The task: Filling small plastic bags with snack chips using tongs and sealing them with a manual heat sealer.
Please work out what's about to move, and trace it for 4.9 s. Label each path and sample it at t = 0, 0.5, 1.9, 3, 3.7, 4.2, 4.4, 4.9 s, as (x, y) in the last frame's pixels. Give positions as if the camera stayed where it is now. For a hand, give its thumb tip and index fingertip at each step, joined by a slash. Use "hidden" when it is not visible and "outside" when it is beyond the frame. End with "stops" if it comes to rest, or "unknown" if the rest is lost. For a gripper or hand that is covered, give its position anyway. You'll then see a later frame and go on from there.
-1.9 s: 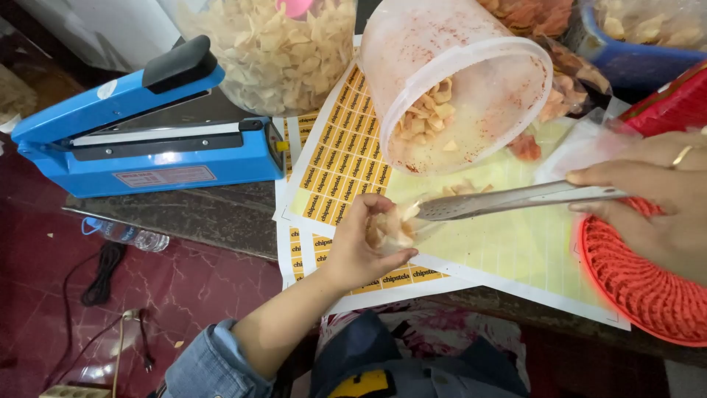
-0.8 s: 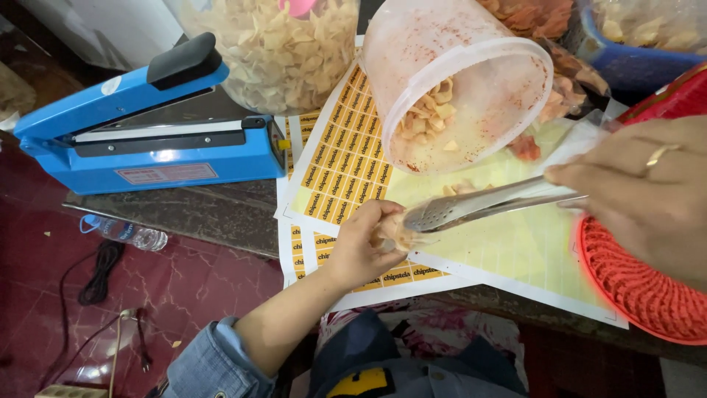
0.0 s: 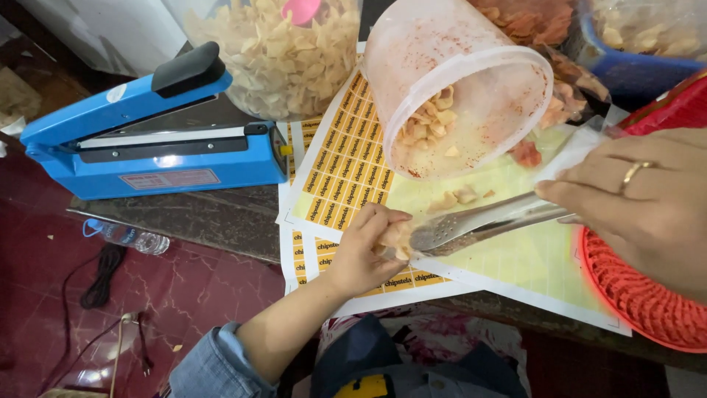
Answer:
metal tongs: (514, 212) (516, 204) (503, 219) (590, 253) (484, 191) (475, 190) stops
small clear bag filled with chips: (400, 238) (392, 231) (395, 245) (365, 207) (367, 215) (377, 246) (365, 255) (295, 248)
left hand: (414, 252)/(409, 217) (401, 245)/(391, 214) (409, 248)/(402, 228) (392, 235)/(387, 192) (382, 232)/(368, 209) (401, 267)/(368, 237) (402, 290)/(353, 248) (277, 225)/(276, 229)
right hand: (570, 199)/(545, 182) (571, 202)/(555, 181) (558, 223)/(535, 195) (598, 294)/(638, 236) (487, 226)/(521, 191) (403, 276)/(408, 249) (379, 255)/(385, 246) (312, 220)/(311, 224)

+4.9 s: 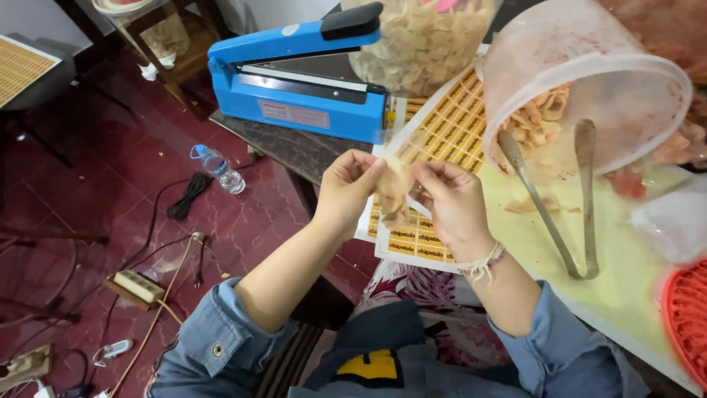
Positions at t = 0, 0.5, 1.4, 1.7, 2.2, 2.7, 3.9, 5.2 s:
small clear bag filled with chips: (394, 186) (342, 149) (319, 119) (319, 115) (315, 117) stops
blue heat sealer's lever arm: (295, 40) (295, 40) (295, 40) (295, 40) (299, 53) (302, 63) stops
left hand: (387, 162)/(385, 165) (325, 123)/(323, 125) (309, 90)/(288, 99) (308, 89)/(280, 101) (304, 90)/(277, 101) stops
right hand: (416, 167)/(414, 170) (359, 120)/(361, 124) (343, 92)/(350, 83) (356, 68)/(341, 43) (369, 78)/(348, 38) (376, 90)/(356, 56) (377, 99)/(358, 66) (377, 100)/(360, 67)

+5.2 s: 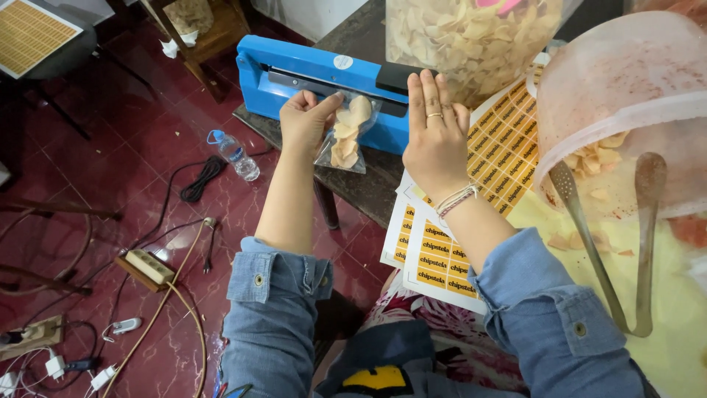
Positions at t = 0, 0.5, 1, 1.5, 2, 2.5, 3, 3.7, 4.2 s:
small clear bag filled with chips: (348, 132) (349, 132) (348, 132) (349, 131) (351, 128) (353, 126) (352, 125) (359, 126) (397, 171)
blue heat sealer's lever arm: (342, 70) (343, 70) (342, 67) (342, 55) (345, 37) stops
left hand: (340, 96)/(309, 112) (340, 96)/(308, 114) (340, 96)/(307, 113) (340, 97)/(307, 113) (341, 95)/(318, 108) (341, 95)/(317, 107) (344, 95)/(317, 105) (346, 94)/(322, 105) (413, 138)/(386, 124)
right hand: (426, 117)/(413, 79) (427, 115)/(412, 80) (426, 115)/(412, 74) (430, 100)/(411, 50) (412, 95)/(405, 89) (385, 78)/(393, 80) (385, 80)/(392, 78) (390, 70)/(397, 76) (455, 139)/(455, 136)

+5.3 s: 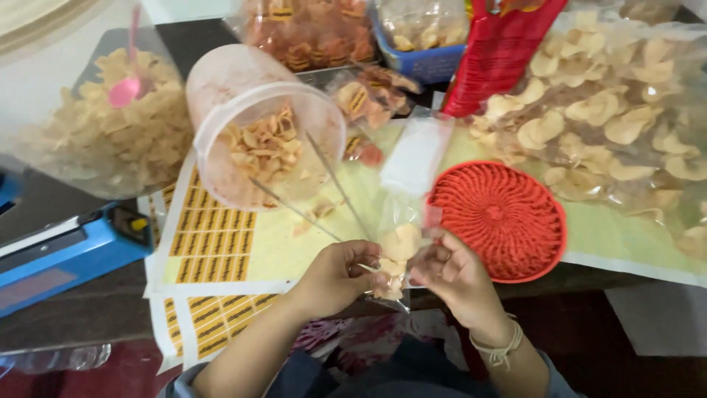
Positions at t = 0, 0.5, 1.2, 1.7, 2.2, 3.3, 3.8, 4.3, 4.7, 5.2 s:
small clear bag filled with chips: (399, 252) (485, 210) (625, 99) (636, 88) (643, 76) hidden hidden hidden hidden hidden
left hand: (385, 280)/(382, 258) (469, 249)/(468, 217) (617, 77)/(619, 67) (632, 77)/(633, 56) (624, 93)/(660, 37) (598, 123)/(626, 63) (464, 235)/(464, 185) (363, 298)/(378, 254) (322, 313)/(333, 290) (294, 329)/(300, 304)
right hand: (413, 272)/(421, 235) (475, 260)/(491, 225) (653, 92)/(665, 77) (651, 82)/(667, 59) (643, 88)/(678, 32) (602, 121)/(634, 53) (462, 228)/(464, 172) (417, 236)/(410, 210) (407, 201)/(406, 201) (394, 201)/(395, 212)

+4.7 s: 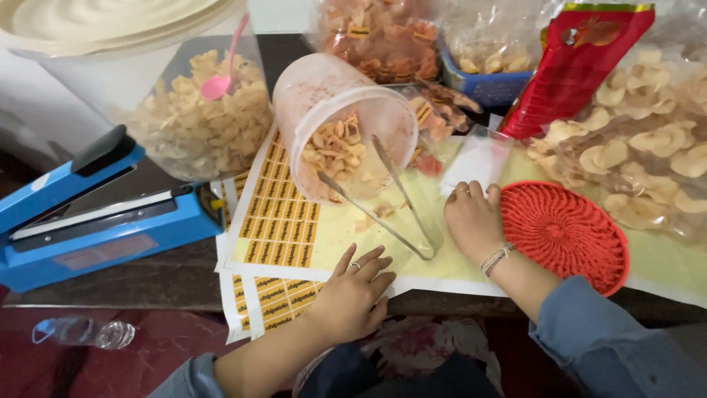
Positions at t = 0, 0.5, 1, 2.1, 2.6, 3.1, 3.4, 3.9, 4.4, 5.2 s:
small empty clear plastic bag: hidden hidden (348, 284) (285, 279) (289, 280) (282, 264) (282, 264) (281, 266) (279, 242) (282, 251)
left hand: (380, 299)/(392, 279) (355, 309)/(363, 287) (340, 303)/(315, 263) (284, 269)/(278, 260) (289, 268)/(280, 266) (278, 247)/(280, 241) (274, 247)/(264, 245) (276, 249)/(269, 253) (281, 244)/(267, 232) (275, 244)/(275, 247)
right hand: (462, 207)/(460, 207) (451, 205)/(449, 217) (357, 259)/(355, 255) (292, 248)/(294, 251) (289, 253)/(292, 255) (290, 234)/(288, 234) (290, 235)/(286, 222) (288, 236)/(293, 230) (281, 257)/(286, 251) (282, 255)/(292, 243)

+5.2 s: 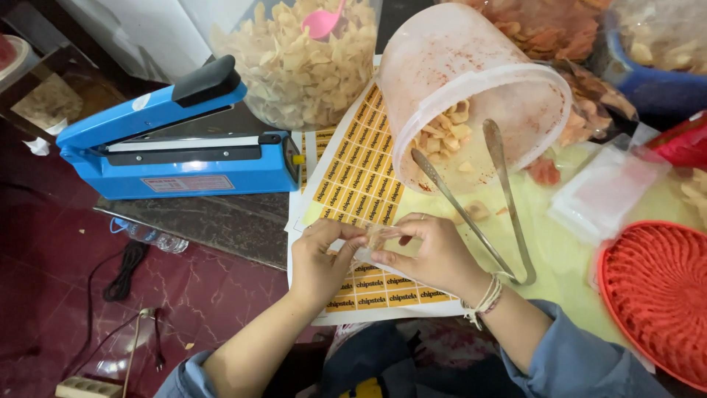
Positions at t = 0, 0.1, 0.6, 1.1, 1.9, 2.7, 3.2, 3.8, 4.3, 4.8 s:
metal tongs: (484, 206) (484, 206) (481, 203) (476, 193) (456, 162) (490, 155) (474, 161) (495, 146) (496, 164) (493, 162)
small empty clear plastic bag: (370, 245) (371, 243) (383, 248) (386, 249) (381, 250) stops
left hand: (363, 235)/(362, 239) (360, 232)/(361, 237) (374, 245)/(372, 244) (377, 248)/(373, 248) stops
right hand: (372, 254)/(382, 239) (377, 267)/(380, 242) (479, 240)/(503, 181) (467, 230)/(514, 175) (456, 206)/(493, 138) (502, 196)/(530, 150) (493, 189)/(492, 159) (521, 182)/(521, 155) (519, 199)/(523, 172) (517, 187)/(513, 165)

